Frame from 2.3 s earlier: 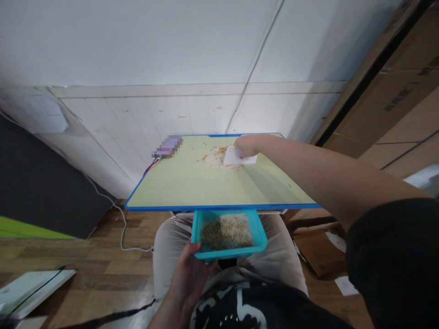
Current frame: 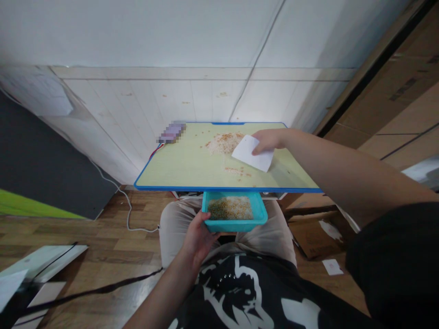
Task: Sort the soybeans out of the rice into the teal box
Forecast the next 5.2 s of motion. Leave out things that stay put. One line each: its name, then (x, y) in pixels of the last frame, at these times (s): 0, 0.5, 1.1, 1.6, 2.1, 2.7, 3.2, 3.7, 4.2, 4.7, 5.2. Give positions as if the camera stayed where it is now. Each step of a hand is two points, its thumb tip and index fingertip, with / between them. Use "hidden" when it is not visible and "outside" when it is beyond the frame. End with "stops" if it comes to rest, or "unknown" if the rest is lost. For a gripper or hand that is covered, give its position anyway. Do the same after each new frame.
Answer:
teal plastic box: (235, 209) (232, 209) (231, 208) (231, 209) (230, 209) (227, 209) stops
white paper card: (252, 153) (255, 161) (248, 169) (245, 172) (241, 156) (224, 150) (226, 162) (227, 172) (228, 178) (237, 170) (235, 176)
left hand: (212, 214)/(215, 207) (209, 214)/(213, 207) (208, 214)/(213, 207) (208, 214)/(212, 207) (207, 214)/(211, 204) (204, 214)/(207, 206) stops
right hand: (253, 156)/(245, 153) (252, 167)/(247, 164) (245, 175)/(238, 171) (244, 181)/(238, 174) (242, 162)/(233, 154) (233, 153)/(228, 152) (236, 163)/(230, 166) (238, 173)/(234, 177) (239, 178)/(236, 183) (243, 170)/(237, 170) (238, 176)/(233, 176)

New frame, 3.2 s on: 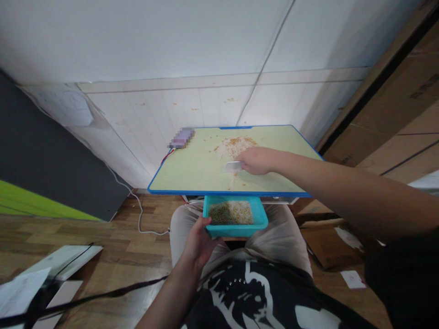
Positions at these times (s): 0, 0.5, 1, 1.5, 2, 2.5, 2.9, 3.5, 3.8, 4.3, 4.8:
white paper card: (235, 166) (236, 176) (238, 182) (246, 174) (244, 180) (236, 177) (242, 178) (260, 132) (246, 138) (246, 143) (247, 146)
right hand: (244, 167)/(238, 170) (247, 177)/(243, 181) (249, 182)/(246, 187) (252, 174)/(246, 174) (248, 180)/(242, 180) (241, 177)/(236, 178) (250, 180)/(247, 182) (269, 132)/(260, 131) (254, 135)/(245, 134) (253, 141)/(242, 140) (255, 144)/(243, 144)

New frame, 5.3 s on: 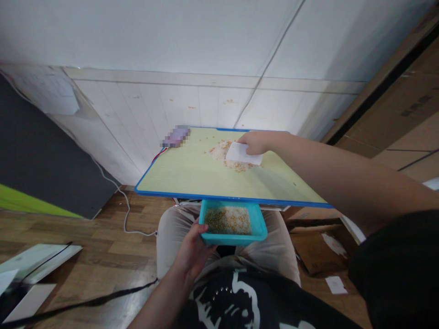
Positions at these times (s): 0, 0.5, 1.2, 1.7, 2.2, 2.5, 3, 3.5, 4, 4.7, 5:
white paper card: (244, 154) (242, 158) (226, 159) (218, 164) (212, 176) (224, 176) (236, 177) (235, 176) (279, 149) (258, 159) (253, 161)
pile of rice and soybeans: (229, 157) (230, 160) (233, 164) (233, 166) (231, 167) (233, 164) (229, 152) (229, 152) (233, 153) stops
right hand: (251, 152)/(239, 151) (250, 155)/(236, 155) (238, 156)/(228, 158) (228, 157)/(220, 161) (222, 166)/(210, 171) (235, 166)/(223, 171) (245, 167)/(234, 174) (244, 164)/(234, 172) (283, 146)/(273, 143) (261, 160)/(253, 158) (254, 162)/(245, 160)

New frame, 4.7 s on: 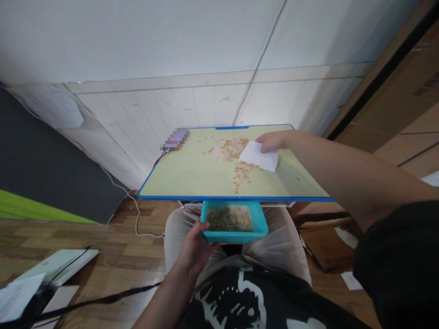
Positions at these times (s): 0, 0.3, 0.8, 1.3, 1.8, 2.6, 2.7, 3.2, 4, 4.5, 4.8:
teal plastic box: (233, 219) (234, 219) (234, 219) (235, 218) (236, 217) (235, 218) (235, 218) (234, 218) (224, 217) stops
white paper card: (259, 155) (254, 158) (250, 164) (249, 171) (249, 176) (250, 181) (249, 182) (247, 179) (236, 155) (234, 168) (233, 174)
pile of rice and soybeans: (233, 154) (232, 154) (231, 156) (232, 156) (232, 156) (230, 153) (229, 153) (221, 153) stops
left hand: (211, 224)/(212, 213) (212, 223)/(212, 213) (212, 223)/(214, 212) (212, 222)/(214, 214) (212, 222)/(217, 213) (212, 222)/(216, 213) (212, 223)/(215, 214) (211, 223)/(214, 215) (202, 224)/(205, 215) stops
right hand: (262, 156)/(254, 155) (255, 159)/(246, 157) (250, 165)/(242, 164) (253, 171)/(243, 170) (252, 176)/(243, 175) (255, 181)/(244, 180) (256, 182)/(244, 180) (256, 178)/(248, 174) (243, 154)/(231, 149) (240, 164)/(229, 165) (239, 170)/(231, 171)

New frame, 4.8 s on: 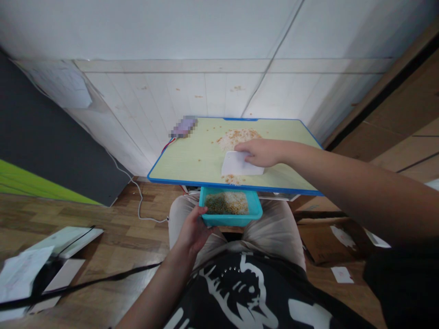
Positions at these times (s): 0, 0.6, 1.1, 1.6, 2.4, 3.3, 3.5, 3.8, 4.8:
teal plastic box: (230, 204) (230, 204) (230, 205) (225, 204) (229, 205) (230, 205) (231, 205) (231, 205) (197, 201)
white paper card: (241, 164) (242, 167) (253, 149) (235, 159) (237, 170) (245, 171) (245, 171) (242, 174) (197, 166)
left hand: (209, 208)/(213, 202) (209, 208)/(211, 201) (210, 208)/(212, 202) (204, 209)/(205, 200) (206, 210)/(208, 201) (209, 210)/(210, 203) (209, 210)/(212, 201) (210, 210)/(212, 202) (177, 210)/(179, 205)
right hand: (248, 160)/(239, 161) (249, 164)/(240, 163) (256, 148)/(247, 146) (238, 156)/(229, 157) (237, 167)/(229, 167) (244, 170)/(239, 168) (245, 171)/(238, 169) (246, 172)/(237, 172) (203, 162)/(194, 164)

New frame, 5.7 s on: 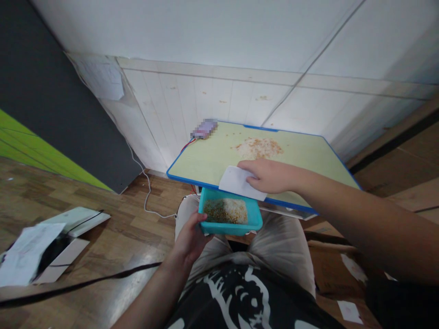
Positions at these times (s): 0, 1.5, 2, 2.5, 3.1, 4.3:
teal plastic box: (230, 211) (251, 218) (254, 218) (255, 218) (255, 218) (264, 220)
white paper card: (241, 183) (269, 149) (270, 161) (276, 153) (301, 162) (291, 180)
left hand: (208, 215)/(208, 208) (230, 219)/(227, 208) (234, 218)/(232, 208) (235, 218)/(234, 209) (234, 218)/(231, 208) (244, 218)/(244, 212)
right hand: (248, 180)/(239, 179) (279, 143)/(270, 144) (281, 153)/(269, 156) (291, 149)/(283, 152) (300, 162)/(295, 162) (291, 180)/(285, 180)

